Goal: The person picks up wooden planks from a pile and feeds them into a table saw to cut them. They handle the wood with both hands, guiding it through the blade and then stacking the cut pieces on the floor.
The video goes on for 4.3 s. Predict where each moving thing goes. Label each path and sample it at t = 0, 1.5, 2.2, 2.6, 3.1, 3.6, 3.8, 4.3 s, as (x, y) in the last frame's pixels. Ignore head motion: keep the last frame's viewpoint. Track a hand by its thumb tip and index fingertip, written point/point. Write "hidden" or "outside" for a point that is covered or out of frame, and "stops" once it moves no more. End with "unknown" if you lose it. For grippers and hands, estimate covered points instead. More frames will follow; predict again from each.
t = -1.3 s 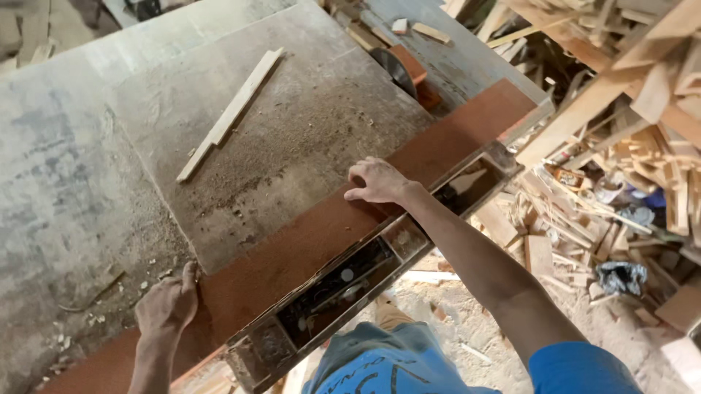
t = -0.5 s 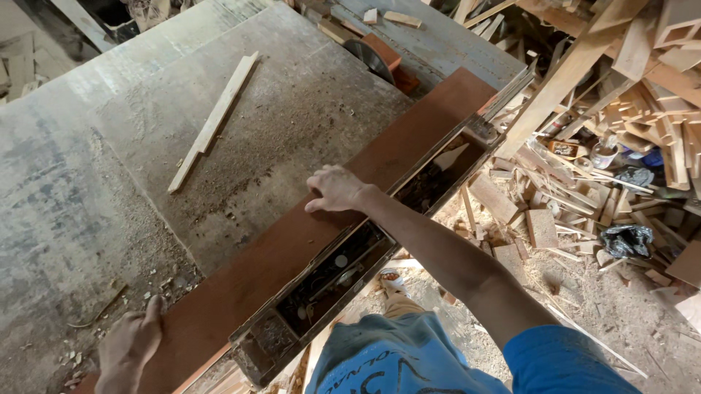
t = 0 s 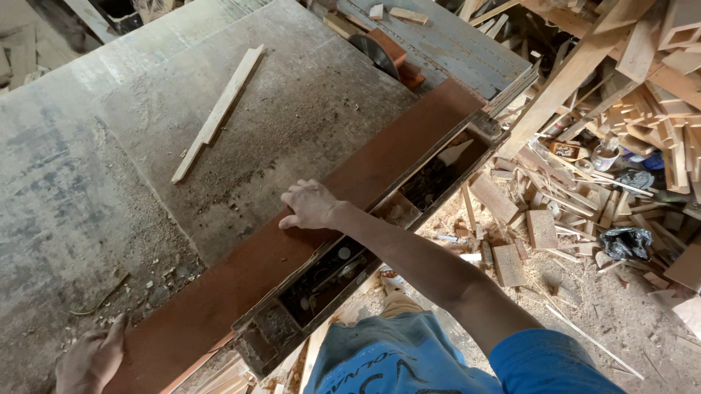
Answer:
reddish-brown wooden plank: (246, 274) (315, 224) (297, 197) (283, 190) (278, 181) (272, 175) (270, 172) (265, 170)
wooden saw sled with box-shaped fence: (375, 235) (386, 219) (359, 197) (350, 186) (345, 182) (341, 179) (340, 177) (334, 175)
left hand: (128, 317)/(127, 342) (395, 198)/(353, 199) (363, 177)/(321, 172) (356, 168)/(315, 168) (349, 163)/(310, 162) (345, 158)/(305, 155) (343, 156)/(303, 154) (339, 152)/(300, 151)
right hand: (279, 234)/(296, 218) (397, 164)/(401, 154) (366, 139)/(382, 137) (361, 131)/(375, 131) (354, 122)/(371, 127) (348, 121)/(363, 122) (347, 118)/(358, 119) (352, 117)/(353, 118)

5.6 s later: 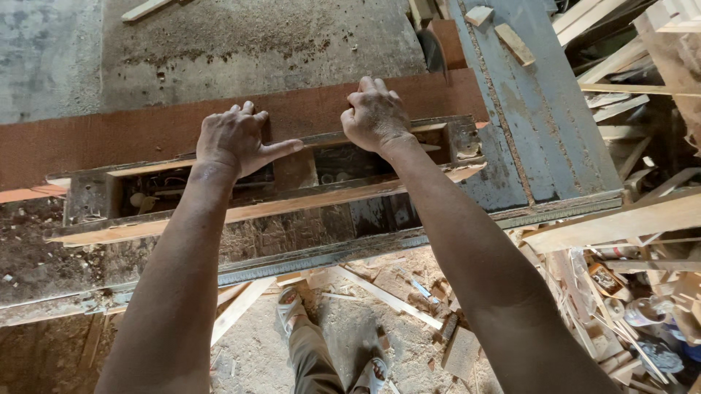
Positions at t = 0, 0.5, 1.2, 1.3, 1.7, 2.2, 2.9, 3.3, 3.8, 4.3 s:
reddish-brown wooden plank: (203, 127) (197, 125) (197, 121) (197, 120) (198, 114) (201, 109) (197, 103) (198, 99) (198, 94) (197, 85)
wooden saw sled with box-shaped fence: (294, 171) (296, 168) (296, 163) (297, 162) (295, 159) (293, 156) (294, 149) (294, 146) (294, 142) (294, 133)
left hand: (300, 151)/(267, 124) (300, 152)/(266, 126) (302, 140)/(260, 133) (302, 140)/(260, 132) (301, 136)/(259, 127) (300, 131)/(259, 119) (299, 123)/(259, 118) (299, 119)/(258, 112) (298, 114)/(257, 109) (297, 103)/(258, 102)
right hand: (351, 119)/(354, 118) (349, 113)/(350, 112) (350, 104)/(351, 104) (350, 103)/(350, 103) (349, 101)/(350, 101) (347, 97)/(350, 98) (346, 90)/(349, 92) (345, 86)/(347, 86) (345, 82)/(346, 83) (344, 73)/(344, 73)

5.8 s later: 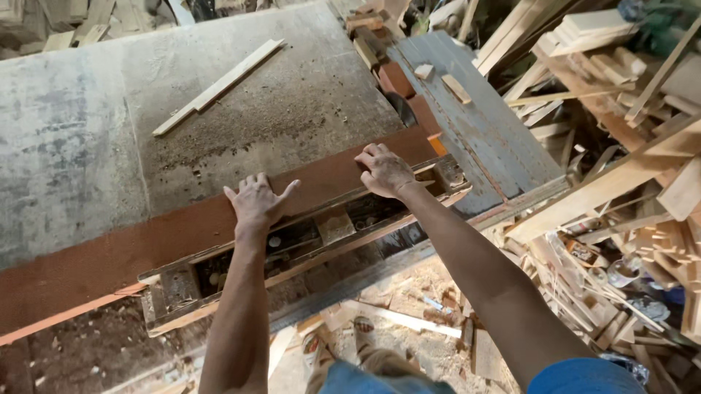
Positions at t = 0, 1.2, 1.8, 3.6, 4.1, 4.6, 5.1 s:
reddish-brown wooden plank: (214, 222) (206, 260) (198, 269) outside outside outside outside
wooden saw sled with box-shaped fence: (332, 227) (372, 247) (372, 247) hidden hidden hidden hidden
left hand: (300, 188)/(269, 190) (235, 229)/(220, 229) (102, 266)/(87, 310) outside outside outside unknown
right hand: (365, 180)/(359, 170) (369, 209)/(369, 191) (241, 248)/(257, 222) unknown

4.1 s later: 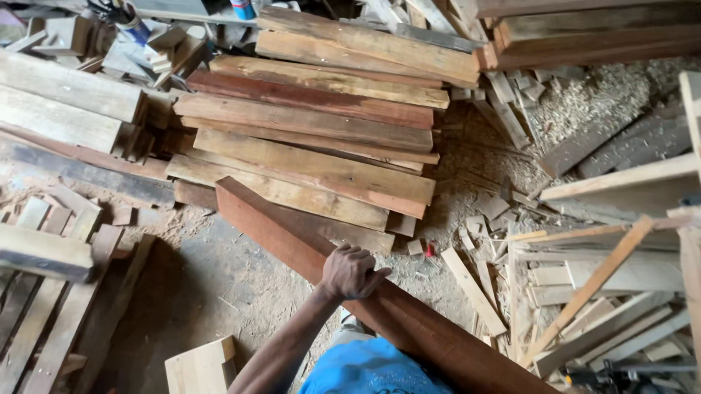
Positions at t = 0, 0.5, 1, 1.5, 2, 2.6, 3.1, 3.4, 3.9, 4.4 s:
reddish-brown wooden plank: (400, 317) (355, 287) (349, 146) (306, 115) stops
dark weathered wooden plank: (602, 24) (602, 24) (602, 24) (602, 24) (602, 24) (602, 24) (602, 24) (602, 24) (604, 34) (579, 38)
left hand: (388, 278)/(367, 280) (330, 231)/(314, 240) (241, 58)/(244, 68) (266, 258)/(285, 255) (362, 222)/(349, 232) (537, 157)/(531, 145) (550, 33)/(544, 59) (527, 27)/(524, 37) (523, 27)/(506, 46) (530, 29)/(510, 44)

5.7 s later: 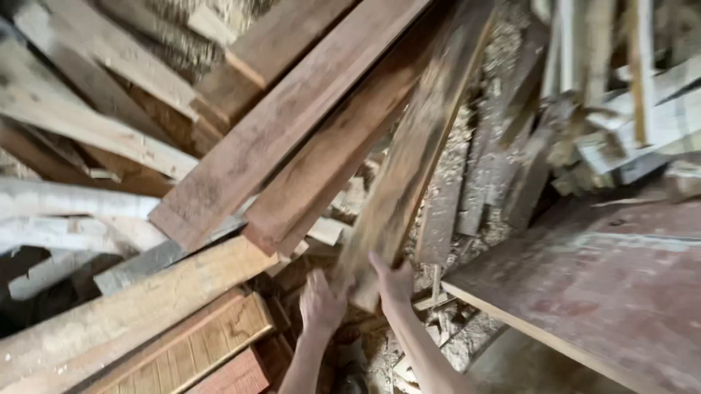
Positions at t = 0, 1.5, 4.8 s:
dark weathered wooden plank: (422, 137) outside outside
right hand: (371, 258)/(396, 261) outside outside

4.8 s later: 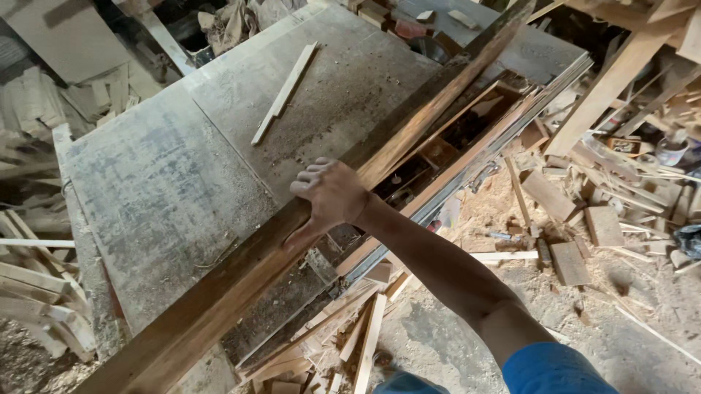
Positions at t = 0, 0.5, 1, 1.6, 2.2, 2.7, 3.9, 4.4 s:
dark weathered wooden plank: (329, 202) (322, 179) (306, 203) (328, 187) (354, 212) (343, 216) (375, 234) (411, 195)
right hand: (290, 251)/(301, 205) (263, 215)/(281, 200) (264, 235)/(292, 212) (338, 180)/(348, 158) (350, 206)/(356, 188) (319, 237)/(316, 219) (407, 256)/(396, 210) (493, 242)/(449, 188)

